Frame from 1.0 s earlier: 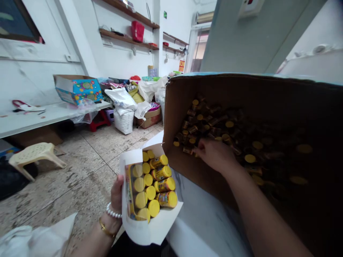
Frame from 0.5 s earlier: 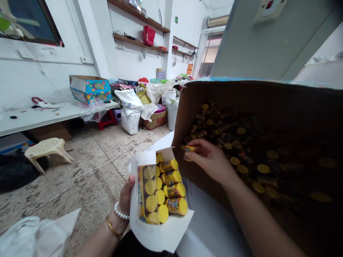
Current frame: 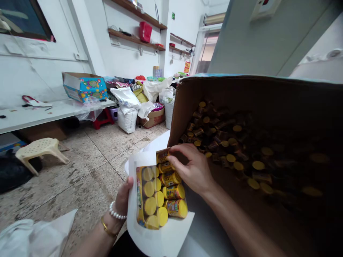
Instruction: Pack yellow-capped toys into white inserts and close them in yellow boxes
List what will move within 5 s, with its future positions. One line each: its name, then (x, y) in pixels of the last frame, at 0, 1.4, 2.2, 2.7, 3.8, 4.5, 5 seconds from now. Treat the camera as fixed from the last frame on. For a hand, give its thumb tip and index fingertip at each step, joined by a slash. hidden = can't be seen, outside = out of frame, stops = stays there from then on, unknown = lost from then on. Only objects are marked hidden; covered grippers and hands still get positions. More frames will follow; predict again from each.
yellow window box with white interior: (158, 200) (148, 189) (152, 185) (151, 184) (155, 183) (149, 176) (153, 180)
yellow-capped toy cup: (163, 155) (155, 152) (157, 152) (158, 152) (159, 151) (151, 146) (156, 147)
yellow-capped toy cup: hidden (163, 207) (165, 203) hidden (170, 202) (165, 191) (170, 196)
yellow-capped toy cup: hidden hidden (197, 159) (169, 179) (165, 187) (159, 180) (161, 185)
yellow-capped toy cup: hidden hidden hidden hidden hidden (203, 160) (173, 170)
left hand: (132, 178)/(151, 173) (121, 175)/(141, 165) (124, 172)/(144, 160) (127, 169)/(148, 159) (130, 170)/(148, 162) (122, 169)/(140, 158) (131, 168)/(148, 158)
right hand: (168, 157)/(168, 154) (193, 150)/(191, 150) (196, 160)/(193, 156) (158, 195)/(163, 196) (226, 162)/(230, 162) (207, 164)/(203, 154) (167, 179)/(166, 168)

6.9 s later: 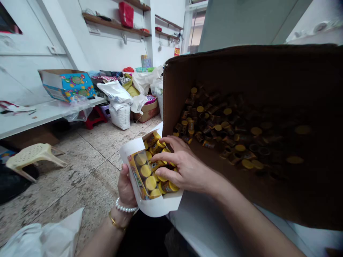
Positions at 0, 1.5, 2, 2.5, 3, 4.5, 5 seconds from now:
yellow-capped toy cup: (170, 186) hidden (174, 186) (173, 187) (171, 189) (166, 192) (165, 190)
yellow-capped toy cup: (159, 168) hidden (166, 174) (167, 174) (164, 175) (161, 176) (159, 175)
left hand: (127, 164)/(143, 152) (130, 164)/(147, 156) (130, 164)/(149, 154) (129, 162)/(150, 152) (128, 161)/(147, 153) (128, 156)/(147, 147) (125, 157)/(145, 146)
right hand: (159, 169)/(154, 161) (163, 171)/(158, 162) (175, 155)/(171, 131) (166, 160)/(159, 142) (198, 136)/(197, 133) (218, 152)/(219, 150) (192, 145)/(187, 136)

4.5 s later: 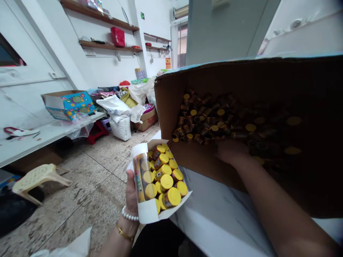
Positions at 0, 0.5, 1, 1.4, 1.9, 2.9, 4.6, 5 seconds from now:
yellow window box with white interior: (160, 181) (157, 179) (153, 182) (155, 183) (158, 183) (153, 184) (156, 181) (160, 186)
yellow-capped toy cup: (162, 161) (158, 159) (158, 161) (158, 160) (159, 161) hidden (154, 160) (159, 161)
yellow-capped toy cup: hidden (191, 140) (178, 170) (163, 204) (167, 207) (163, 206) (162, 204) (169, 208)
yellow-capped toy cup: hidden hidden hidden hidden (202, 150) (153, 182) (153, 186) (159, 189)
yellow-capped toy cup: hidden hidden hidden hidden hidden hidden (216, 146) (180, 151)
left hand: (131, 167)/(148, 156) (128, 168)/(146, 156) (130, 169)/(147, 159) (129, 168)/(148, 160) (131, 168)/(151, 159) (129, 169)/(141, 159) (130, 168)/(148, 159) (131, 170)/(153, 159)
right hand: (218, 152)/(218, 150) (190, 148)/(185, 140) (161, 198)/(161, 201) (206, 144)/(204, 145) (201, 152)/(201, 150) (161, 186)/(152, 176) (220, 151)/(213, 150) (183, 155)/(176, 140)

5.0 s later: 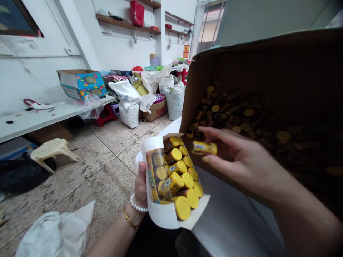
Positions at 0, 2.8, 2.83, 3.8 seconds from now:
yellow-capped toy cup: (204, 148) (167, 166) (167, 166) hidden
right hand: (207, 154)/(200, 136) (169, 169)/(175, 171) (174, 167)/(180, 170) (184, 151)/(193, 148)

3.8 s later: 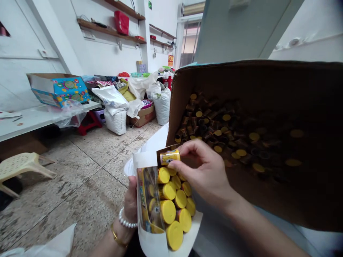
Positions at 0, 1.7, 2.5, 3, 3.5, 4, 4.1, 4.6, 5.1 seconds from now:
yellow window box with white interior: hidden (204, 222) (204, 214) (202, 216) (202, 215) (215, 205) (208, 200) (201, 195) (209, 207)
right hand: (172, 158)/(180, 155) (251, 206)/(233, 188) (233, 217)/(236, 219) (237, 227)/(235, 222) (248, 230)/(227, 206) outside/(235, 210) (243, 221)/(242, 186) (223, 231)/(217, 175) outside/(219, 185)

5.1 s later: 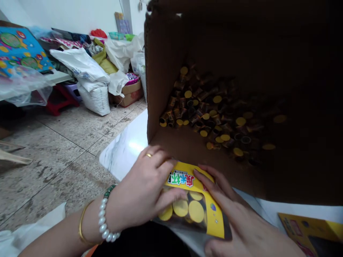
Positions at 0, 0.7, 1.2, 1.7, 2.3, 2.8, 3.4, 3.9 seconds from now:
yellow window box with white interior: (186, 198) (186, 217) (188, 222) (185, 224) (185, 221) (189, 220) (182, 212) (182, 214)
left hand: (187, 194)/(180, 164) (179, 241)/(182, 205) (184, 248)/(183, 212) (181, 253)/(168, 205) (176, 240)/(159, 200) (170, 215)/(161, 180) (164, 197)/(163, 177) (164, 202)/(160, 177)
right hand: (209, 239)/(199, 175) outside/(194, 213) (203, 253)/(204, 194) (203, 243)/(202, 195) (203, 249)/(203, 193) (210, 236)/(203, 187) (207, 211)/(204, 179) (205, 213)/(207, 177)

